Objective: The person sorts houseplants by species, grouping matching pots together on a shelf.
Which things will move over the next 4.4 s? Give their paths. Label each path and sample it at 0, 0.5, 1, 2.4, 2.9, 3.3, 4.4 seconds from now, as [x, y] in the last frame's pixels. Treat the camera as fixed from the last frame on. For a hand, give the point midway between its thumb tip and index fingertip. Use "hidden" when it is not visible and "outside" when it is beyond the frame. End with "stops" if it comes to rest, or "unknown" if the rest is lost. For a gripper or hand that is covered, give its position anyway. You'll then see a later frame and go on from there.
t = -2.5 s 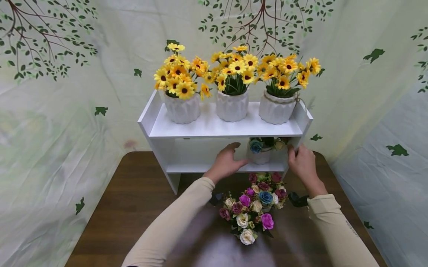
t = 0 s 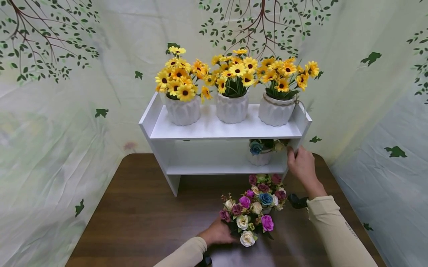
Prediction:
white pot of magenta and cream roses: [247, 220] hidden hidden [206, 168] [215, 161] [222, 156] [222, 152]

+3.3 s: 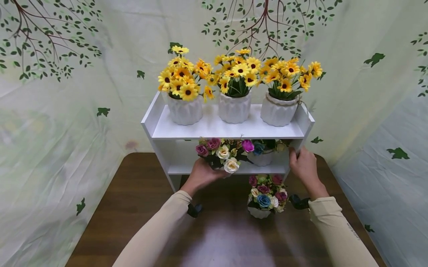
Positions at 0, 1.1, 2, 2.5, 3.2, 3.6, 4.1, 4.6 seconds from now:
left hand: [217, 165] [218, 153] [223, 151] [223, 150] [219, 152] [207, 165] [224, 193] [232, 203]

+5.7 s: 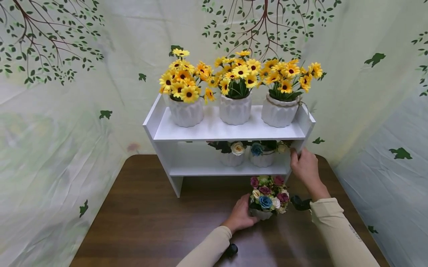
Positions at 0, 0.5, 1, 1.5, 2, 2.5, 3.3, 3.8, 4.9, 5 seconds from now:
white pot of blue, mauve and cream roses: [267, 198] [268, 198] [268, 198] [268, 198] [268, 198] [262, 199] [236, 197] [205, 186] [179, 169] [180, 168]
left hand: [249, 206] [254, 205] [253, 204] [253, 203] [253, 202] [251, 202] [230, 203] [204, 196] [180, 179] [181, 179]

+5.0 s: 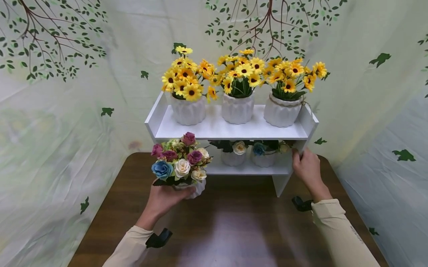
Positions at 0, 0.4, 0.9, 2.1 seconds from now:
white pot of blue, mauve and cream roses: [181, 167] [193, 160] [195, 156] [194, 152]
left hand: [182, 177] [191, 170] [195, 161] [189, 151]

